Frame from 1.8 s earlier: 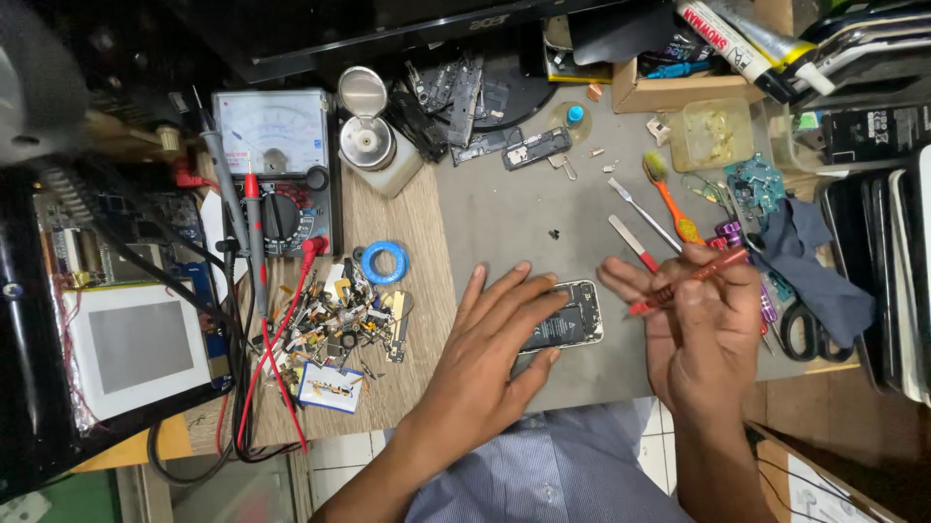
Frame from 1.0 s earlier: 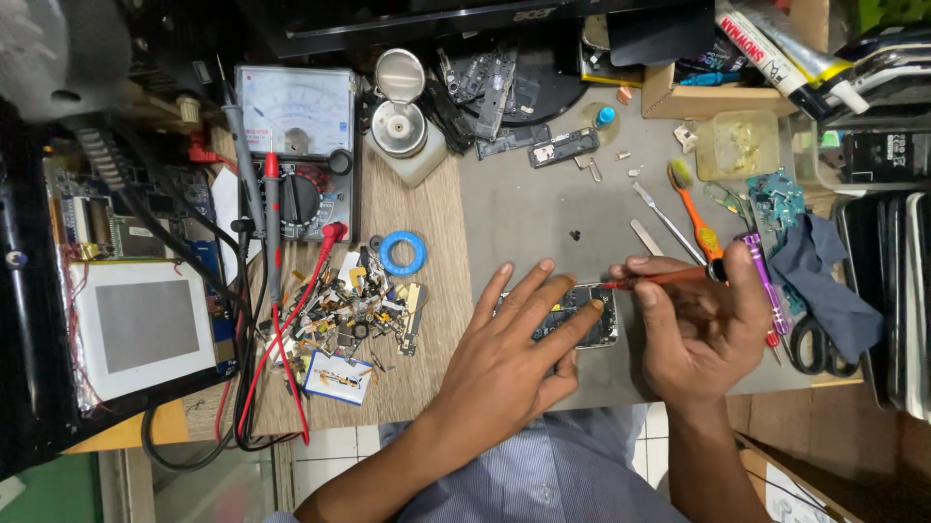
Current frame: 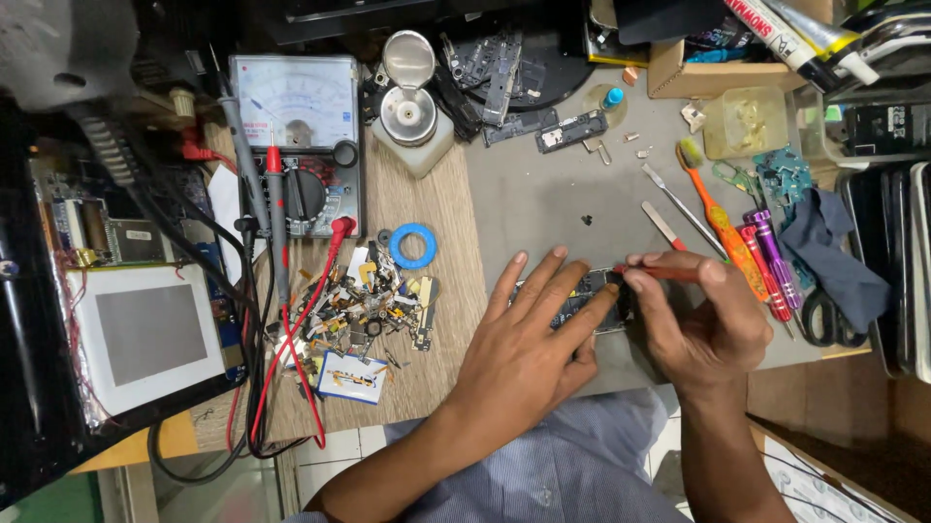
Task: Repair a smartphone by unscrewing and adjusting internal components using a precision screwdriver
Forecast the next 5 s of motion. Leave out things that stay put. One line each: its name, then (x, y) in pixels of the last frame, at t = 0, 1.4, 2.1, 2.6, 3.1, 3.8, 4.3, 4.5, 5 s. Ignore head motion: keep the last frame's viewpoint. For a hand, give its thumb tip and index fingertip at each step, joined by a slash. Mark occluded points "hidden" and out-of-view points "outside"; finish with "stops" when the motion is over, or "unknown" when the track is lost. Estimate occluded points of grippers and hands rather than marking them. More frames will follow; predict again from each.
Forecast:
red precision screwdriver: (663, 272) (652, 279) (652, 273) (665, 266) (669, 261) (665, 262) (669, 259) (679, 253) (689, 249)
left hand: (584, 341)/(612, 290) (591, 340)/(619, 293) (592, 339)/(618, 290) (594, 334)/(622, 289) (599, 335)/(626, 291) (599, 335)/(626, 294) (601, 333)/(628, 292) (604, 334)/(627, 293) (621, 313)/(612, 273)
right hand: (636, 271)/(710, 269) (628, 288)/(670, 260) (635, 269)/(676, 239) (641, 269)/(692, 236) (652, 272)/(697, 237) (644, 273)/(689, 242) (644, 275)/(691, 241) (665, 258)/(723, 213) (675, 253)/(734, 210)

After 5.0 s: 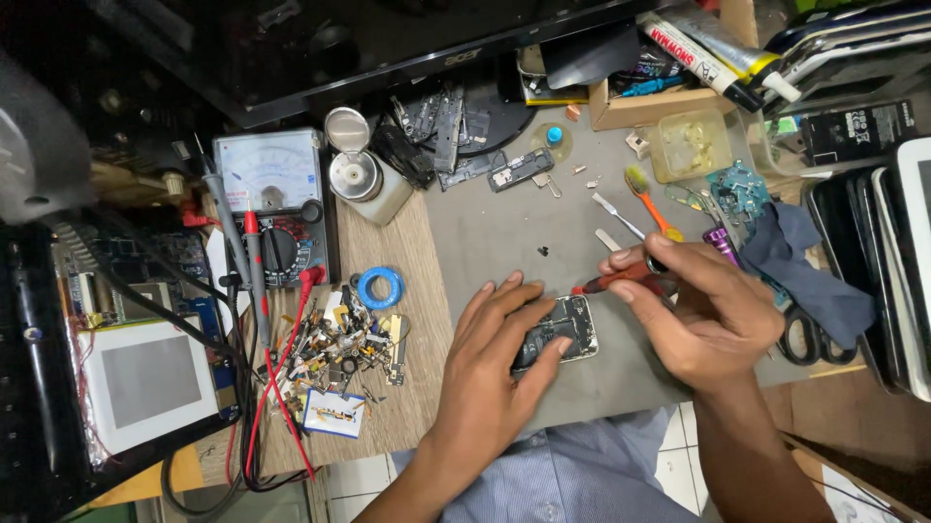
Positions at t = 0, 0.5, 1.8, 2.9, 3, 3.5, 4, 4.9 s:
red precision screwdriver: (620, 276) (617, 281) (603, 288) (599, 294) (598, 293) (619, 286) (649, 298) (644, 305)
left hand: (564, 341)/(553, 302) (563, 333)/(549, 293) (567, 321)/(557, 296) (564, 320)/(553, 297) (564, 320)/(553, 297) (565, 321)/(552, 297) (565, 371)/(563, 328) (566, 361)/(565, 327)
right hand: (612, 280)/(652, 237) (608, 282)/(649, 242) (598, 296)/(611, 266) (612, 303)/(614, 269) (583, 310)/(614, 274) (616, 291)/(654, 252) (642, 310)/(694, 270) (626, 313)/(675, 277)

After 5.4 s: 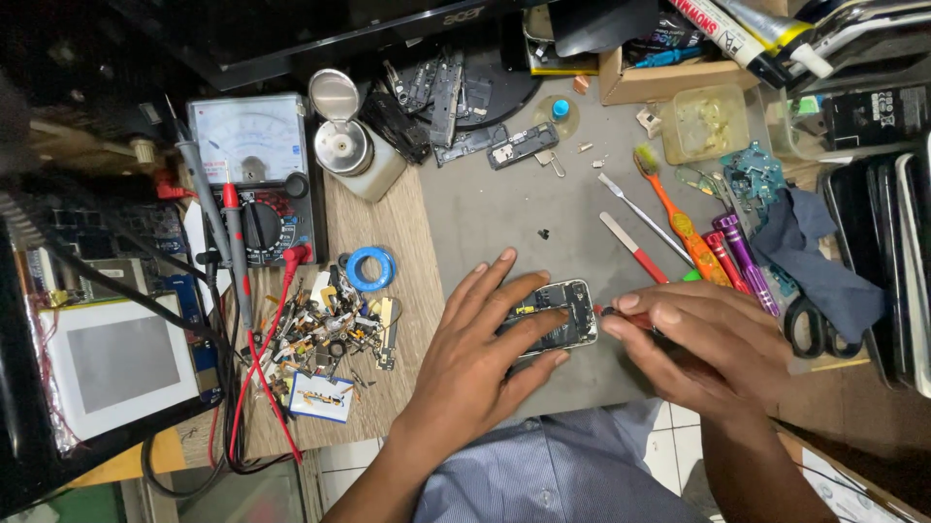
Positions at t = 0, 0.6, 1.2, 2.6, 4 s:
red precision screwdriver: (636, 318) (619, 318) (621, 319) (627, 307) (630, 285)
left hand: (566, 353)/(566, 318) (557, 354)/(559, 319) (558, 357)/(558, 320) (559, 347)/(561, 308) (579, 339)/(563, 303)
right hand: (607, 325)/(652, 304) (621, 327)/(641, 309) (620, 331)/(639, 323) (613, 323)/(644, 294) (620, 282)/(664, 256)

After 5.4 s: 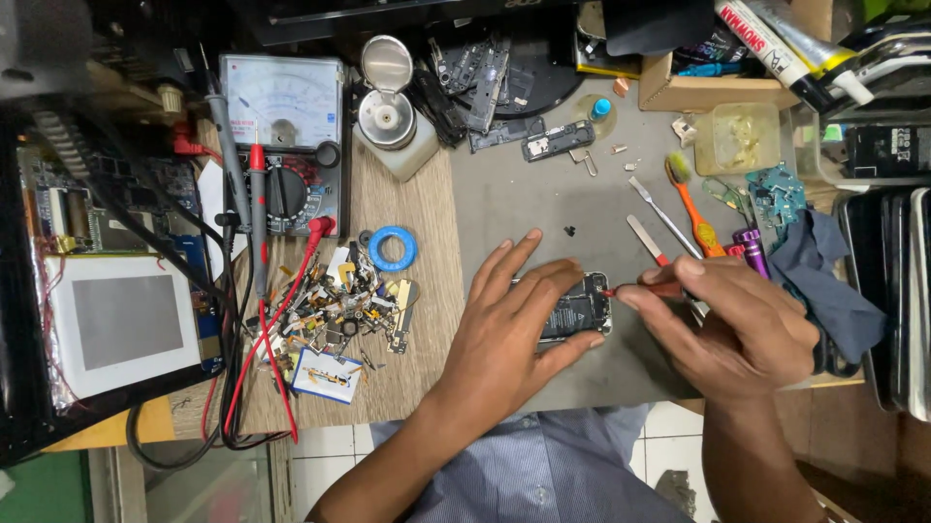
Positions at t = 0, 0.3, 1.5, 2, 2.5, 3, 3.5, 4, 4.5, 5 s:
red precision screwdriver: (655, 289) (658, 293) (644, 299) (643, 296) (641, 296) (646, 296) (659, 293) (658, 296) (668, 289) (698, 271)
left hand: (600, 335)/(582, 279) (600, 334)/(582, 280) (656, 482)/(672, 462) (565, 356)/(548, 298) (562, 354)/(551, 302) (565, 357)/(550, 309) (566, 355)/(552, 309) (566, 355)/(553, 311) (567, 355)/(554, 311) (609, 311)/(597, 282)
right hand: (622, 289)/(688, 261) (629, 289)/(701, 275) (641, 299)/(668, 284) (636, 299)/(681, 276) (644, 300)/(674, 276) (643, 297)/(697, 266) (662, 300)/(711, 260) (630, 306)/(689, 269) (650, 293)/(739, 249) (691, 275)/(786, 225)

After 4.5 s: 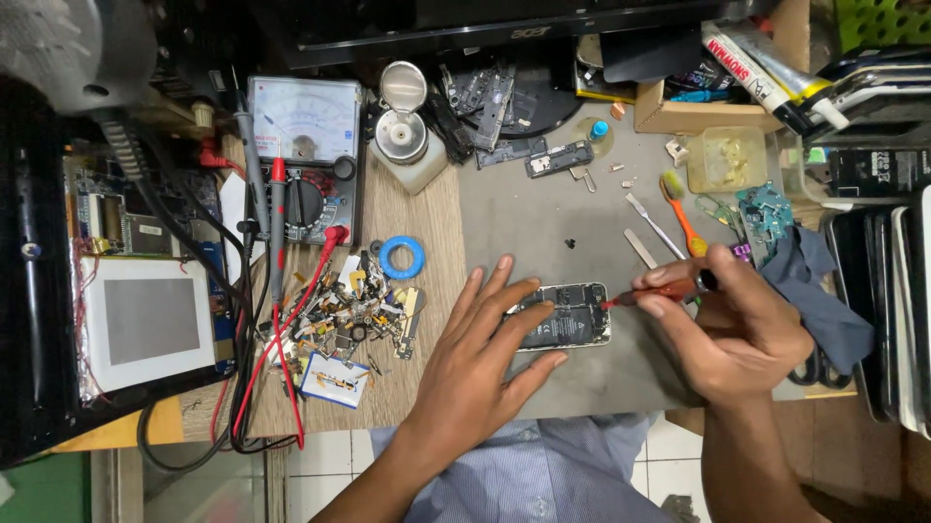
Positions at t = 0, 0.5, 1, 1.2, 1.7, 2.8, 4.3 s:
red precision screwdriver: (659, 292) (688, 277) (700, 260) (686, 240) (650, 202) (589, 235) (757, 280)
left hand: (563, 355)/(551, 312) (604, 312)/(592, 285) (572, 286)/(569, 279) (543, 271)/(541, 263) (563, 250)/(563, 239) (538, 231)/(536, 223) (583, 327)/(563, 243)
right hand: (643, 297)/(722, 252) (681, 280)/(767, 232) (705, 259)/(772, 218) (662, 245)/(670, 185) (636, 195)/(626, 145) (590, 233)/(558, 191) (768, 258)/(880, 209)

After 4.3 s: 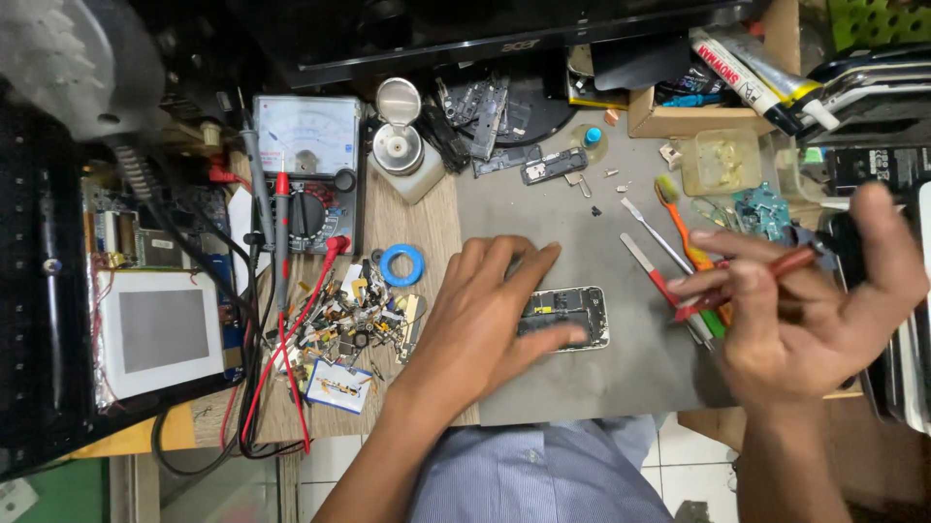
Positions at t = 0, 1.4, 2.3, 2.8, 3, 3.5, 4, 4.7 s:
red precision screwdriver: (745, 282) (664, 305) (668, 306) (675, 306) (696, 308) (720, 309) (725, 310) (712, 307)
left hand: (579, 331)/(558, 249) (574, 370)/(553, 280) (600, 346)/(586, 289) (605, 329)/(606, 303) (609, 322)/(601, 319) (621, 312)/(613, 305) (586, 227)/(583, 224) (557, 244)/(569, 214)
right hand: (756, 260)/(860, 210) (669, 304)/(720, 295) (669, 302)/(722, 288) (688, 299)/(743, 288) (715, 301)/(773, 290) (735, 297)/(801, 291) (733, 296)/(800, 288) (718, 291)/(786, 279)

